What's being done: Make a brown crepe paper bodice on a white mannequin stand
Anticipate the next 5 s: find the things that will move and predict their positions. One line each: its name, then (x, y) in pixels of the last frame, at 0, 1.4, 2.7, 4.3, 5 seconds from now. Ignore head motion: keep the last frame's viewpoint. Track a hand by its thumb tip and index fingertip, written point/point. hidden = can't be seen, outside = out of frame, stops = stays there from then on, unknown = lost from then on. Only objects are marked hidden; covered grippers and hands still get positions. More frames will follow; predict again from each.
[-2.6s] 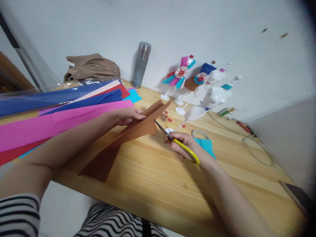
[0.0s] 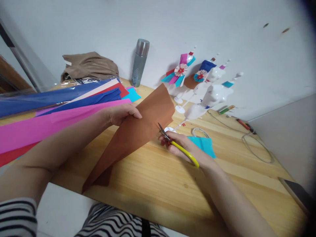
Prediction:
long brown crepe paper sheet: (132, 132) (129, 133) (129, 128) (127, 152) (121, 146)
scissors with yellow and red handles: (175, 144) (172, 143) (171, 142) (223, 134) (215, 133)
left hand: (141, 120)/(153, 117) (142, 122)/(157, 114) (131, 119)/(149, 113) (154, 130)/(160, 132) (149, 125)/(149, 122)
right hand: (166, 147)/(163, 146) (162, 149)/(165, 150) (158, 146)/(164, 141) (195, 140)/(205, 138) (192, 140)/(198, 137)

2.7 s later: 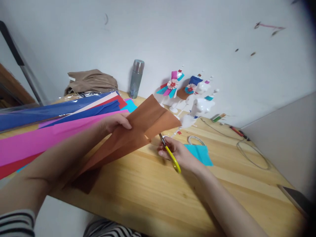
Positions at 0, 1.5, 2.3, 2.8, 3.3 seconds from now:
long brown crepe paper sheet: (127, 137) (125, 161) (120, 155) (119, 160) (120, 154)
scissors with yellow and red handles: (168, 151) (211, 141) (204, 140) (189, 141) (183, 141)
left hand: (129, 129)/(146, 123) (151, 139)/(157, 141) (146, 134)/(146, 131) (138, 152)/(133, 145) (121, 151)/(121, 151)
right hand: (155, 154)/(162, 150) (188, 148)/(196, 146) (185, 148)/(190, 144) (176, 146)/(183, 144) (170, 147)/(176, 143)

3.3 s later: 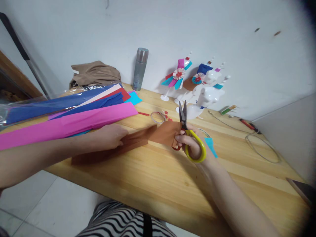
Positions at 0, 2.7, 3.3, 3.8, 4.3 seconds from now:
long brown crepe paper sheet: (124, 145) (124, 142) (121, 139) (120, 143) (123, 130)
scissors with yellow and red handles: (187, 132) (204, 130) (199, 128) (183, 131) (180, 140)
left hand: (125, 142)/(125, 142) (138, 127)/(134, 125) (134, 124)/(142, 116) (136, 123)/(140, 116) (146, 107)/(146, 106)
right hand: (173, 138)/(179, 134) (186, 137)/(192, 133) (184, 135)/(189, 132) (172, 135)/(177, 133) (171, 142)/(168, 143)

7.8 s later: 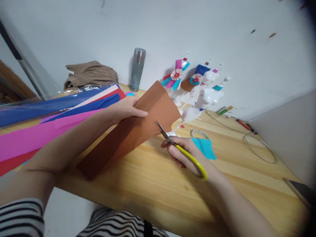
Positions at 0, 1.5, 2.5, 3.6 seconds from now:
long brown crepe paper sheet: (129, 133) (132, 136) (133, 139) (132, 135)
left hand: (153, 118)/(152, 111) (155, 123)/(155, 114) (154, 124)/(157, 115) (156, 122)/(153, 117)
right hand: (165, 145)/(166, 154) (166, 147)/(160, 149) (161, 148)/(158, 150) (161, 146)/(162, 153)

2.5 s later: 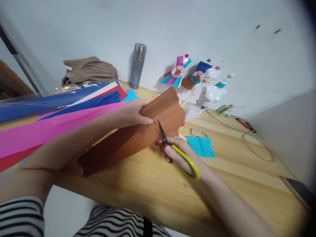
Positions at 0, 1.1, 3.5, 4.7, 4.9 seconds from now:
long brown crepe paper sheet: (132, 137) (131, 133) (141, 122) (140, 127) (141, 127)
scissors with yellow and red handles: (173, 146) (172, 145) (206, 147) (193, 148) (193, 148)
left hand: (154, 122)/(157, 113) (156, 120)/(153, 114) (159, 111)/(155, 111) (157, 118)/(157, 114) (157, 120)/(160, 115)
right hand: (161, 146)/(158, 148) (161, 144)/(162, 151) (195, 155)/(193, 151) (176, 150)/(184, 149) (177, 150)/(185, 151)

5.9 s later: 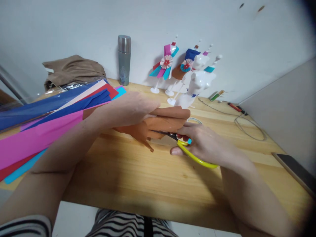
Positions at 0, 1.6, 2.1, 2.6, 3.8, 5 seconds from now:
long brown crepe paper sheet: (133, 129) (134, 129) (100, 116) (82, 109) (75, 106) (75, 106)
scissors with yellow and red handles: (181, 142) (176, 143) (183, 149) (165, 153) (163, 145) (165, 145)
small brown crepe paper piece: hidden hidden (145, 138) (141, 143) (140, 159) (174, 112)
left hand: (152, 130)/(148, 120) (149, 109)/(147, 114) unknown
right hand: (166, 146)/(172, 141) (159, 145)/(179, 146) (171, 159)/(164, 145) (160, 165)/(162, 155) (168, 155)/(157, 142) (203, 110)/(197, 112)

